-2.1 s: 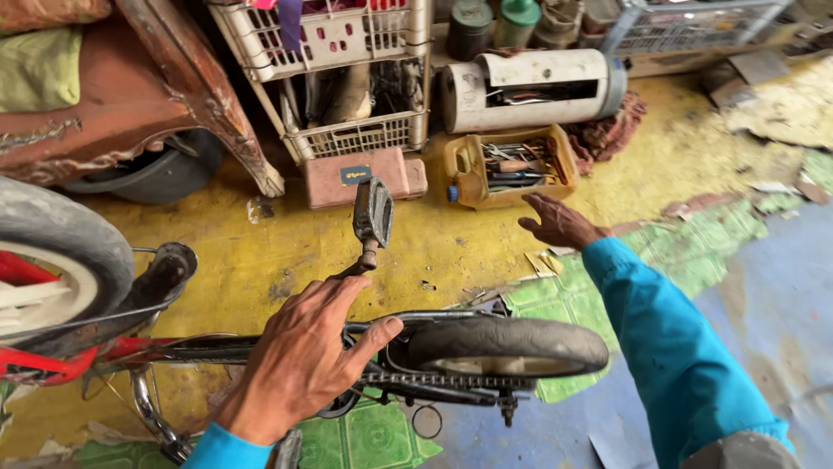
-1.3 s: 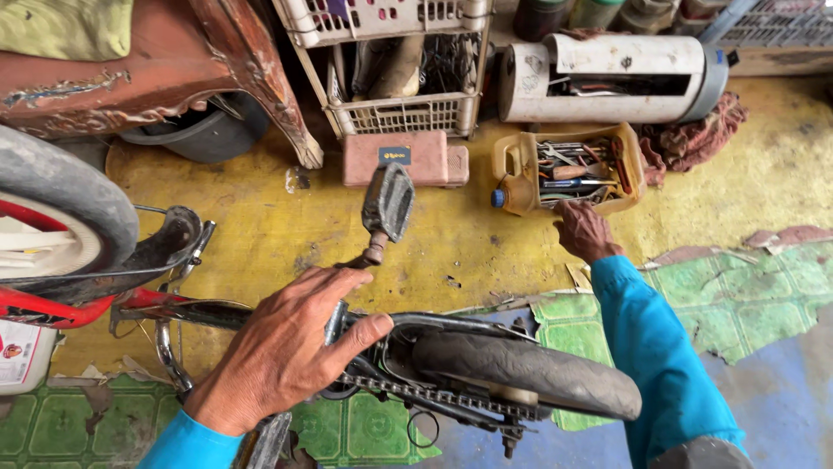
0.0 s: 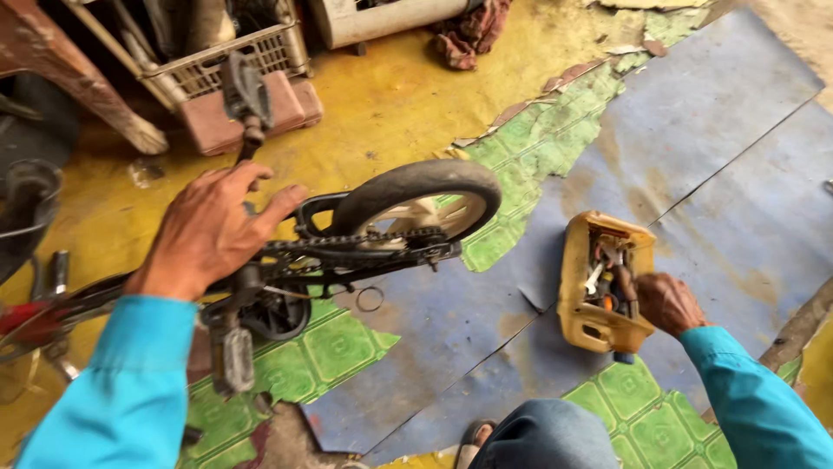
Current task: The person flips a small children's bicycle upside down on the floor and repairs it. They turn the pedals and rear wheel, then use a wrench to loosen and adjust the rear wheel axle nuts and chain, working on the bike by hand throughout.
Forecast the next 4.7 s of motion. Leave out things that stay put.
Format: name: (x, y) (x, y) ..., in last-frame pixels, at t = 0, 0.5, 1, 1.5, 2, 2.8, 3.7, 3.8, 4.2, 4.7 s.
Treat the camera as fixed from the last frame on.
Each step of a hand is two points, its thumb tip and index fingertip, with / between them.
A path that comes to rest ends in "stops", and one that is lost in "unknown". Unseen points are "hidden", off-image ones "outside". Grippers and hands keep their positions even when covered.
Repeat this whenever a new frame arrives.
yellow cut-open jerrycan of tools: (607, 284) (610, 283) (606, 282) (606, 282) (606, 282) (606, 281) (523, 328) (518, 337) (507, 335) (507, 335)
left hand: (298, 198)/(262, 178) (299, 197)/(264, 175) (274, 200)/(243, 178) (278, 194)/(245, 174) (359, 213)/(324, 167) (507, 317)/(496, 284) (479, 359)/(492, 324) (472, 371)/(487, 338) (465, 372)/(489, 344) (456, 383)/(479, 363)
right hand: (630, 279)/(630, 289) (620, 262)/(628, 270) (616, 282)/(626, 265) (615, 278)/(614, 280) (616, 264)/(619, 261) (602, 257)/(617, 249) (521, 395)/(522, 384) (532, 401)/(528, 389) (520, 366)/(515, 361) (501, 369)/(504, 360)

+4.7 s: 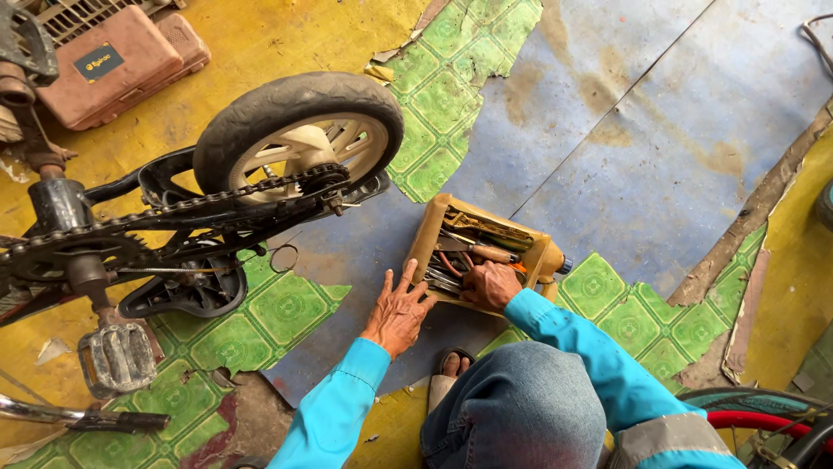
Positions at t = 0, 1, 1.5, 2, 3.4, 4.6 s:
long double-ended ring wrench: hidden hidden hidden (395, 217) (417, 179) (392, 231)
left hand: (414, 320)/(436, 295) (419, 361)/(420, 335) (470, 402)/(474, 387) outside/(449, 451) (334, 231)/(320, 211) (310, 222)/(323, 199)
right hand: (460, 296)/(464, 286) (426, 300)/(428, 295) (461, 284)/(453, 278) (401, 224)/(390, 209) (454, 129)/(442, 153) (360, 238)/(368, 246)

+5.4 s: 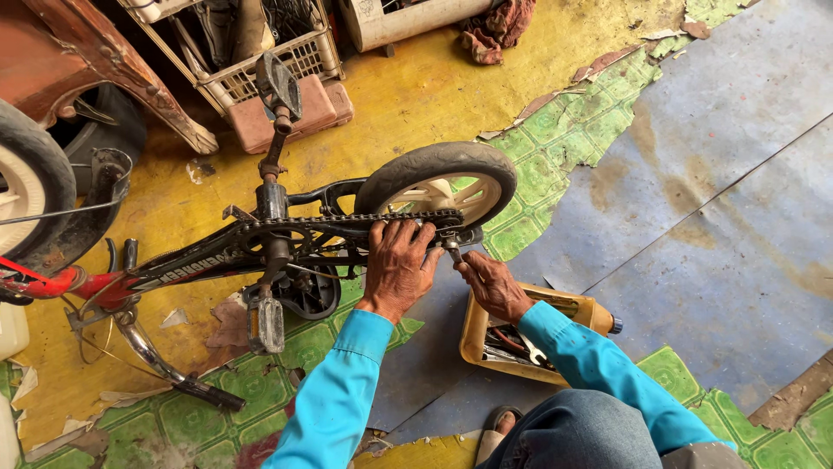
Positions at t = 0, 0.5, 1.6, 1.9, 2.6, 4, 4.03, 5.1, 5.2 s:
long double-ended ring wrench: (482, 287) (482, 286) (484, 278) (512, 260) (520, 233) (516, 231) (518, 229) (501, 280) (511, 269)
right hand: (456, 262)/(460, 269) (460, 259)/(458, 264) (455, 260)/(454, 263) (473, 262)/(491, 266) (481, 248)/(482, 252) (474, 248)/(484, 255) (476, 251)/(492, 256) (466, 265)/(477, 269) (470, 262)/(487, 266)

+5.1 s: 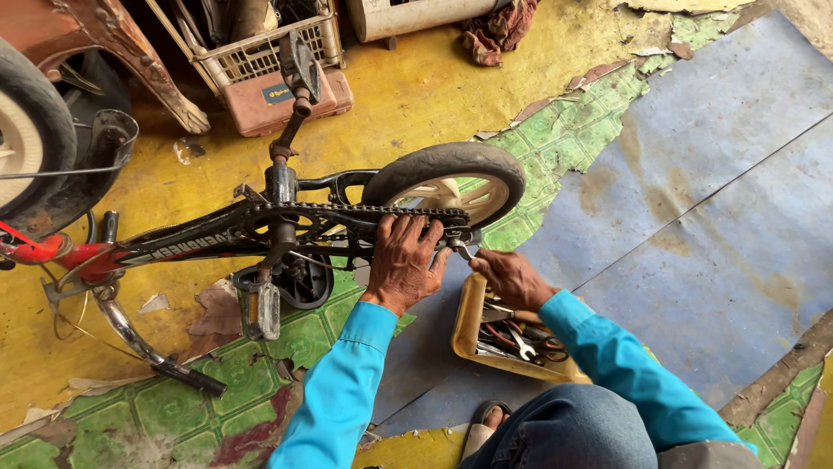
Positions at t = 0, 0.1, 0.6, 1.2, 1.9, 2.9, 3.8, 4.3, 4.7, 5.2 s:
long double-ended ring wrench: (500, 276) (510, 266) (512, 229) (533, 243) (487, 280) (505, 259) (487, 259) (489, 258) (495, 255) (488, 259)
right hand: (466, 260)/(476, 264) (471, 257)/(486, 262) (487, 246)/(497, 257) (487, 258)/(506, 258) (460, 257)/(460, 266) (482, 240)/(471, 249) (457, 241)/(451, 255) (472, 235)/(454, 250) (462, 244)/(460, 248) (467, 236)/(448, 252)

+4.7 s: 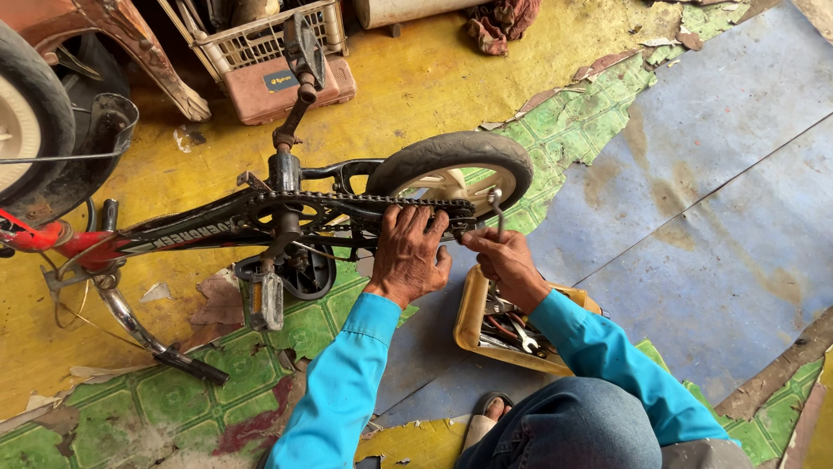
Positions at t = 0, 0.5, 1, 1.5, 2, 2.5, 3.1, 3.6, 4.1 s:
long double-ended ring wrench: (500, 248) (493, 251) (490, 254) (499, 265) (495, 272) (531, 214) (485, 259) stops
left hand: (440, 248)/(443, 215) (441, 249)/(443, 216) (448, 253)/(452, 219) (454, 254)/(453, 225) (458, 258)/(454, 226) (456, 258)/(456, 225) (446, 257)/(451, 224) stops
right hand: (467, 236)/(464, 240) (472, 227)/(453, 244) (472, 230)/(453, 246) (484, 248)/(474, 259) (466, 251)/(466, 256) (487, 246)/(490, 239) (468, 231)/(449, 243) (459, 230)/(459, 238) (469, 230)/(449, 241)

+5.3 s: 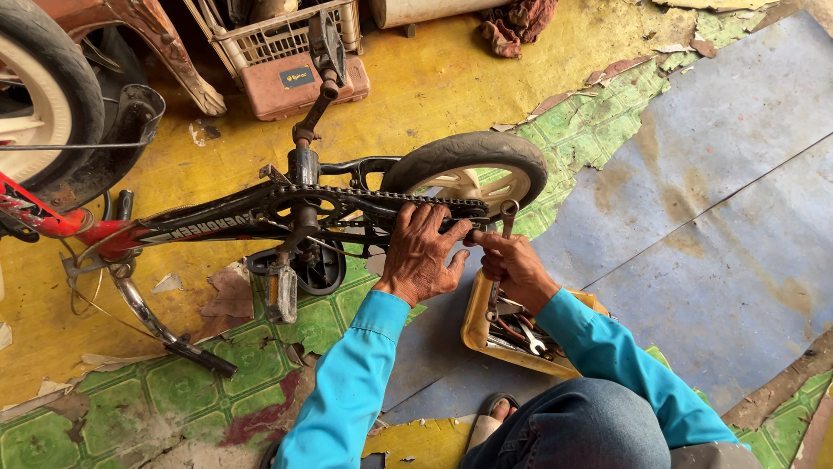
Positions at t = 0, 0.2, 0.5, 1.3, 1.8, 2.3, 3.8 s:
left hand: (466, 254)/(467, 224) (465, 254)/(467, 225) (464, 252)/(467, 223) (461, 247)/(468, 224) (442, 245)/(459, 226) (465, 223)/(475, 238) (467, 223)/(469, 231)
right hand: (475, 232)/(468, 241) (472, 234)/(472, 242) (474, 232)/(471, 241) (478, 230)/(468, 240) (476, 229)/(472, 238) (479, 226)/(486, 239) (479, 229)/(474, 245)

